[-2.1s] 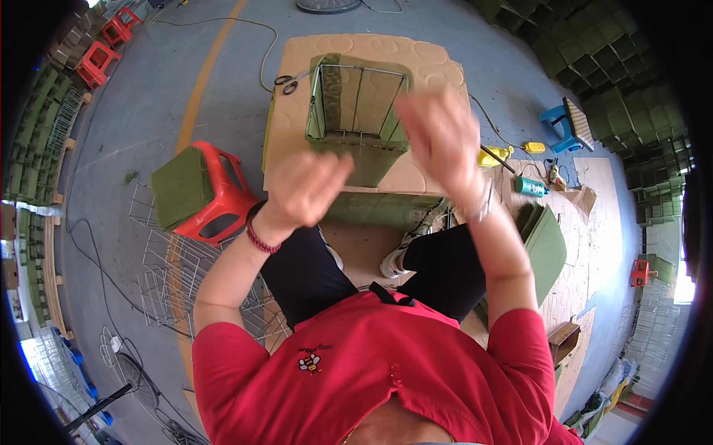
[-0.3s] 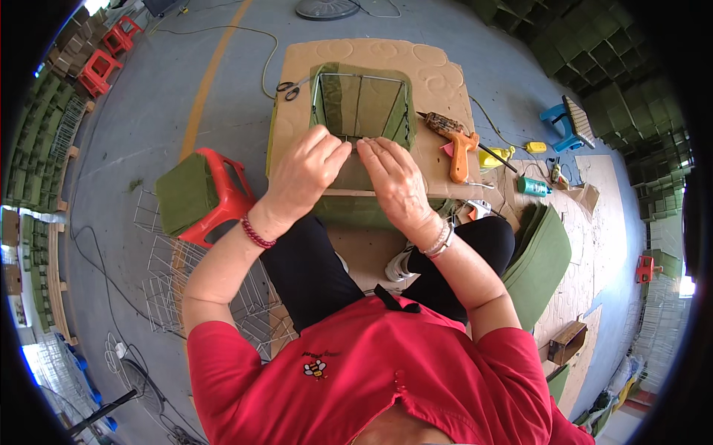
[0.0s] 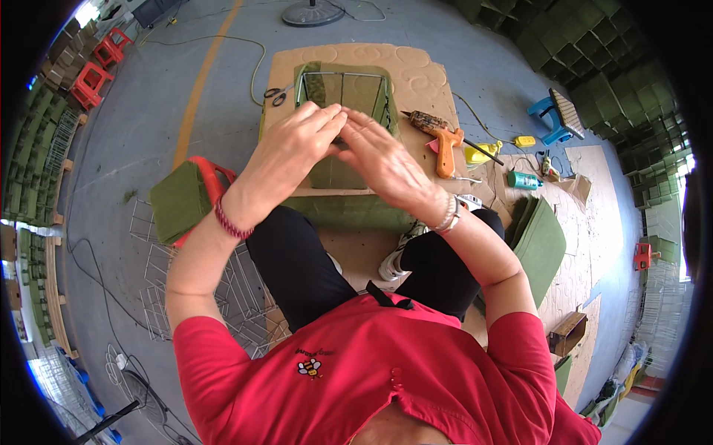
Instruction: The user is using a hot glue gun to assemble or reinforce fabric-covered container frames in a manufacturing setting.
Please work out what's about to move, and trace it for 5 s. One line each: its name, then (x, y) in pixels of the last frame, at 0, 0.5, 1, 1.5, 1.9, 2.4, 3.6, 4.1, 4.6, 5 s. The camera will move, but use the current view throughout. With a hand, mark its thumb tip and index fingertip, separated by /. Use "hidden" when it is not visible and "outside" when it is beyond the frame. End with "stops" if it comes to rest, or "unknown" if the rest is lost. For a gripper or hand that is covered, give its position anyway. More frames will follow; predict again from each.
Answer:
green fabric-covered wire basket: (345, 117) (340, 116) (335, 114) (327, 113) (327, 112) (327, 111) (320, 113) (327, 111) stops
left hand: (328, 145)/(339, 124) (358, 159)/(365, 146) (300, 150)/(314, 129) (307, 145)/(320, 118) (308, 135)/(320, 120) (306, 174)/(311, 161) (317, 136)/(318, 130) (298, 159)/(304, 142) (307, 161)/(318, 141) (303, 150)/(303, 128)
right hand: (351, 154)/(346, 126) (397, 70)/(388, 55) (401, 89)/(397, 91) (372, 118)/(366, 104) (366, 112)/(366, 105) (386, 151)/(376, 136) (338, 128)/(339, 125) (347, 151)/(335, 129) (329, 146)/(334, 142) (386, 120)/(379, 102)

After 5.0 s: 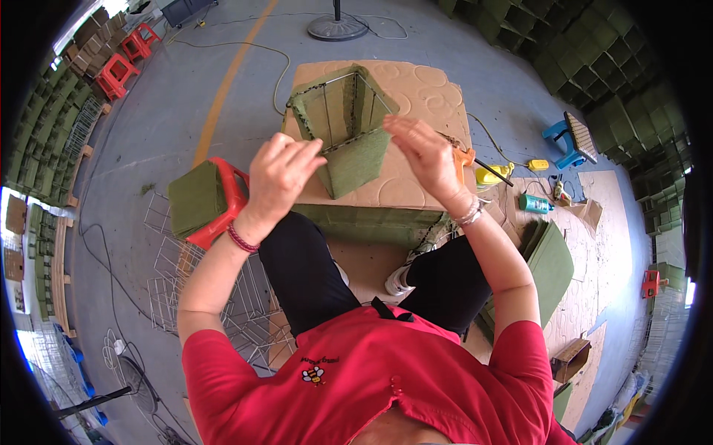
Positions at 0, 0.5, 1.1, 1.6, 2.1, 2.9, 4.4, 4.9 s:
left hand: (318, 158)/(319, 137) (342, 155)/(348, 140) (319, 141)/(321, 129) (335, 143)/(337, 130) (323, 113)/(326, 95) (334, 168)/(343, 157) (329, 154)/(337, 142) (344, 142)/(358, 128)
right hand: (396, 135)/(390, 119) (380, 138)/(368, 128) (392, 163)/(387, 141) (375, 159)/(369, 142) (392, 139)/(380, 120) (378, 169)/(365, 148) (377, 169)/(368, 145) (370, 150)/(366, 145)

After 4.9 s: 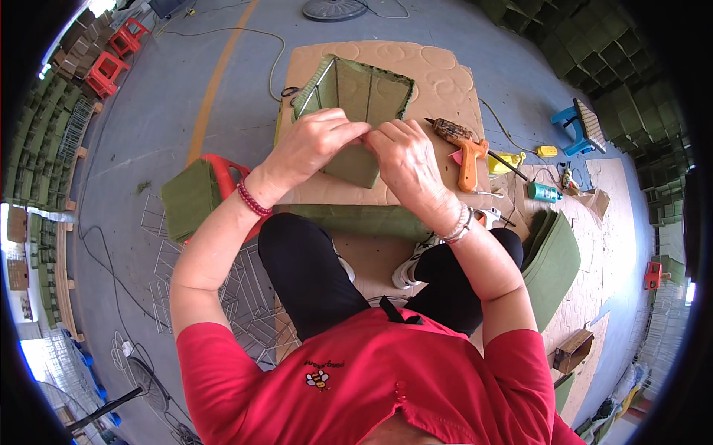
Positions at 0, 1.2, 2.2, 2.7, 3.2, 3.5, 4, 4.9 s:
left hand: (348, 140)/(365, 124) (342, 132)/(370, 112) (378, 153)/(391, 128) (384, 152)/(394, 127) (371, 158)/(386, 133) (388, 169)/(392, 142) (393, 148)/(398, 118) (392, 162)/(387, 127)
right hand: (378, 150)/(374, 144) (367, 145)/(362, 137) (396, 84)/(407, 85) (396, 80)/(410, 77) (402, 141)/(398, 129) (395, 147)/(393, 138) (418, 91)/(420, 93) (402, 153)/(396, 145)

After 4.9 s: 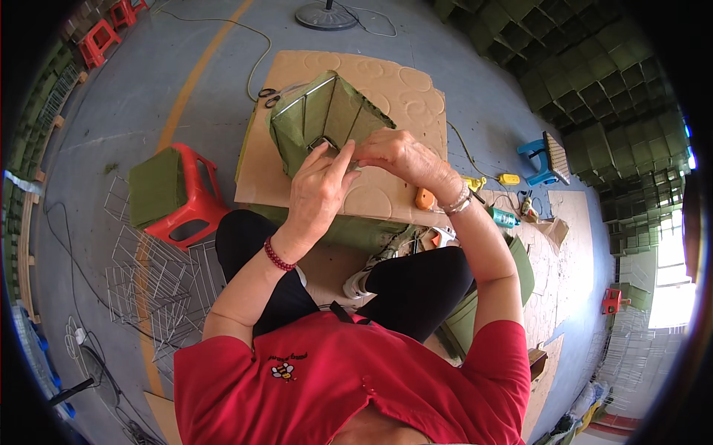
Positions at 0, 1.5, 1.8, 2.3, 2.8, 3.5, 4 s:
green fabric-covered wire basket: (326, 125) (353, 152) (357, 153) (354, 137) (351, 136) (355, 137) (367, 139)
orange hot glue gun: (426, 194) (426, 194) (428, 168) (452, 146) (517, 154) (477, 179) (495, 200)
left hand: (351, 174)/(351, 140) (338, 164)/(359, 138) (334, 163)/(353, 142) (352, 150)/(374, 129) (344, 140)/(358, 118) (359, 193)/(372, 176) (387, 205)/(397, 191)
right hand: (362, 166)/(357, 158) (399, 110)/(393, 105) (416, 171)/(432, 168) (439, 163)/(445, 159) (509, 170)/(498, 136) (476, 207)/(460, 182) (507, 230)/(483, 205)

